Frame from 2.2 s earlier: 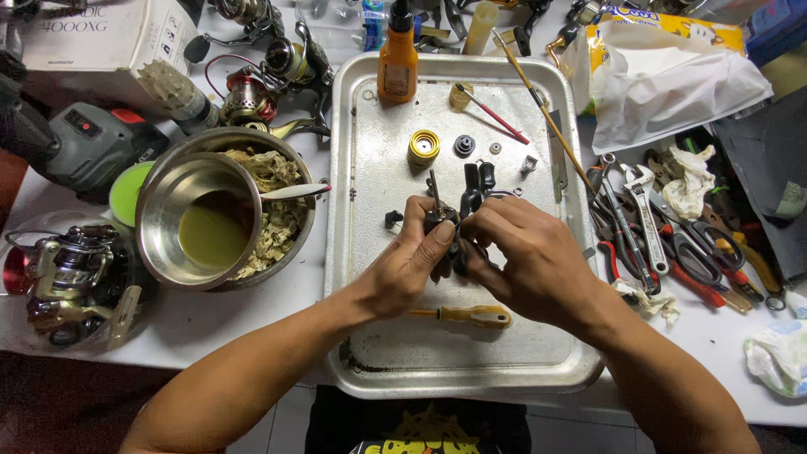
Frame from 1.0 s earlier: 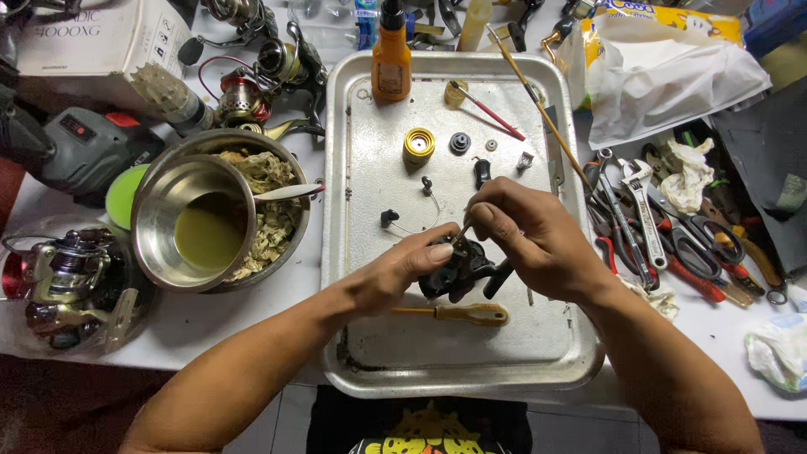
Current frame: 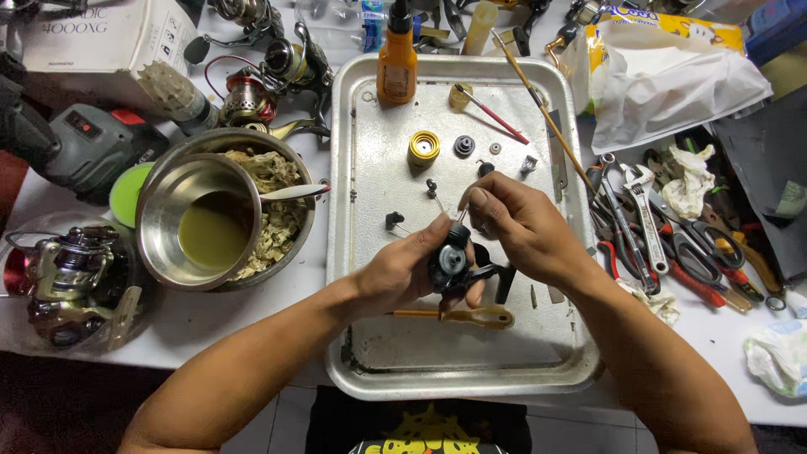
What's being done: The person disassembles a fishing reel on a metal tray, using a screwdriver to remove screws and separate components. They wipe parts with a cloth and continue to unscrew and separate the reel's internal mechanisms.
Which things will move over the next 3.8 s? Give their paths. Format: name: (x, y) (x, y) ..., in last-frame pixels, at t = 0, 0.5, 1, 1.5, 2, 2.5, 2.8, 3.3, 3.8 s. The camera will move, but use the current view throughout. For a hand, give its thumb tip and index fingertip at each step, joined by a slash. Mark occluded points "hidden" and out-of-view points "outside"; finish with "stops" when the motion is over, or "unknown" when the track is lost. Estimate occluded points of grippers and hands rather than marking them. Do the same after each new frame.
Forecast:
black fishing reel body: (451, 261) (445, 238) (455, 247) (441, 278) (438, 271) (435, 267) (435, 264) stops
thin metal reel shaft: (463, 214) (436, 183) (461, 200) hidden hidden hidden hidden hidden hidden
left hand: (444, 217)/(478, 262) (433, 197)/(465, 230) (459, 238)/(464, 246) (448, 226)/(445, 302) (423, 209)/(456, 299) (418, 193)/(453, 294) (414, 192)/(451, 296) (410, 186)/(451, 292) (409, 188)/(449, 289)
right hand: (476, 190)/(464, 213) (468, 212)/(478, 195) (484, 230)/(488, 221) (474, 262)/(470, 256) (471, 254)/(477, 261) (469, 255)/(473, 254) (468, 252)/(469, 251) (469, 254)/(470, 250) (468, 244)/(464, 249)

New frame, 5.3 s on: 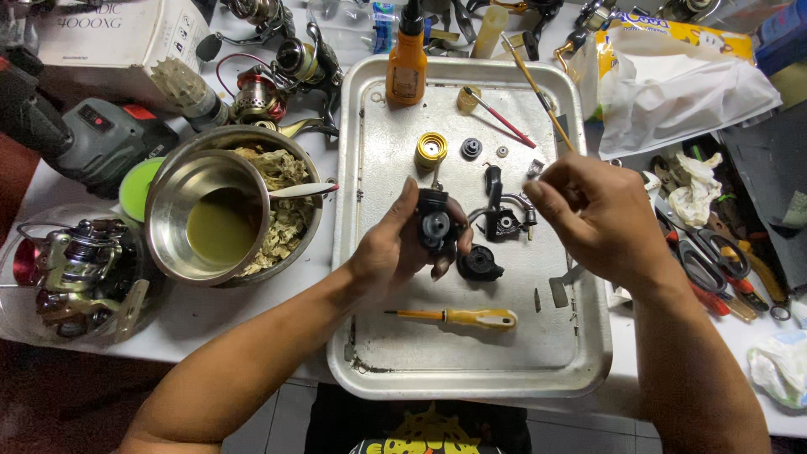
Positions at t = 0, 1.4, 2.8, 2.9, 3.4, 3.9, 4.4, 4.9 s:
black fishing reel body: (435, 223) (398, 198) (403, 197) (402, 197) (415, 202) stops
yellow-handled screwdriver: (459, 317) (492, 268) (477, 257) (476, 252) (494, 252) (493, 241) (495, 247) (496, 241)
thin metal reel shaft: (436, 177) (371, 156) (387, 172) (388, 169) (396, 167) (394, 162) stops
left hand: (409, 181)/(463, 219) (370, 173)/(419, 182) (388, 188)/(419, 187) (388, 185)/(416, 185) (394, 185)/(427, 189) (389, 174)/(427, 184) stops
right hand: (529, 188)/(543, 198) (511, 295)/(530, 279) (489, 285)/(482, 249) (486, 273)/(479, 243) (513, 286)/(503, 210) (520, 253)/(505, 217) (504, 273)/(522, 209) (517, 256)/(519, 200)

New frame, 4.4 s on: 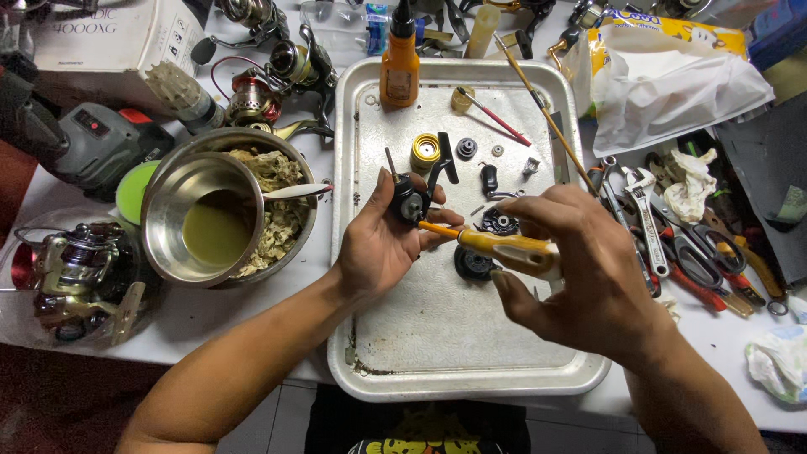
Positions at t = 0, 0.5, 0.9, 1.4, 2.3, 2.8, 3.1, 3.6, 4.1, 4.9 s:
yellow-handled screwdriver: (484, 243) (485, 237) (488, 242) (486, 243) (492, 236) (490, 244) (489, 241) (490, 240) (489, 237) (558, 263)
right hand: (496, 270)/(512, 206) (509, 253)/(509, 196) (489, 280)/(514, 206) (513, 267)/(515, 215) (522, 253)/(524, 199) (517, 261)/(509, 215) (508, 261)/(516, 208) (503, 286)/(517, 205) (510, 270)/(514, 207) (570, 273)/(572, 238)

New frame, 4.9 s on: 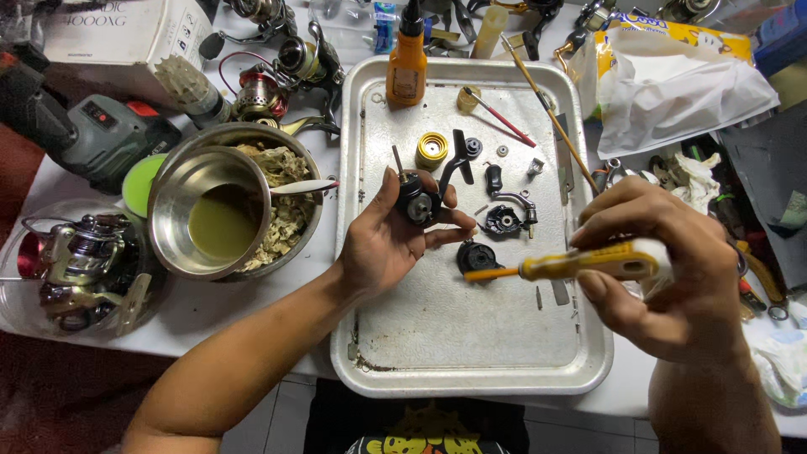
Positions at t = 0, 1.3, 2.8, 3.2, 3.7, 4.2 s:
black fishing reel body: (417, 202) (307, 169) (392, 204) (404, 231) (436, 269) (439, 266)
yellow-handled screwdriver: (565, 265) (395, 263) (405, 287) (420, 313) (451, 319) (451, 319)
thin metal reel shaft: (397, 159) (246, 138) (372, 143) (422, 177) (467, 223) (467, 226)
left hand: (390, 172)/(432, 188) (251, 166)/(322, 148) (349, 162)/(408, 186) (381, 175)/(434, 212) (437, 217)/(464, 267) (445, 216)/(467, 267)
right hand: (577, 275)/(579, 240) (397, 269)/(404, 263) (401, 315)/(406, 293) (425, 345)/(418, 301) (487, 205)/(478, 216) (480, 209)/(471, 218)

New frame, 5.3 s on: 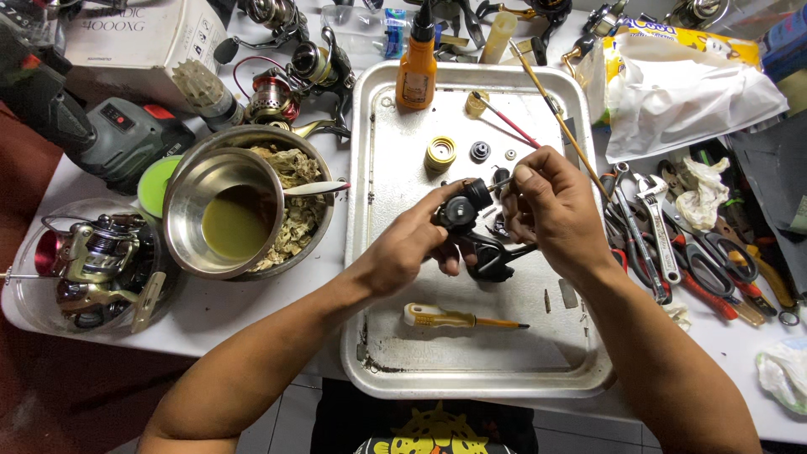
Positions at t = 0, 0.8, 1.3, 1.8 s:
black fishing reel body: (463, 211) (466, 218) (468, 217) (457, 253)
left hand: (446, 233)/(476, 182) (451, 232)/(476, 191) (453, 232)/(478, 191) (468, 220)/(485, 234)
right hand: (520, 170)/(513, 179) (514, 173)/(506, 185) (539, 155)/(526, 168) (534, 156)/(527, 165)

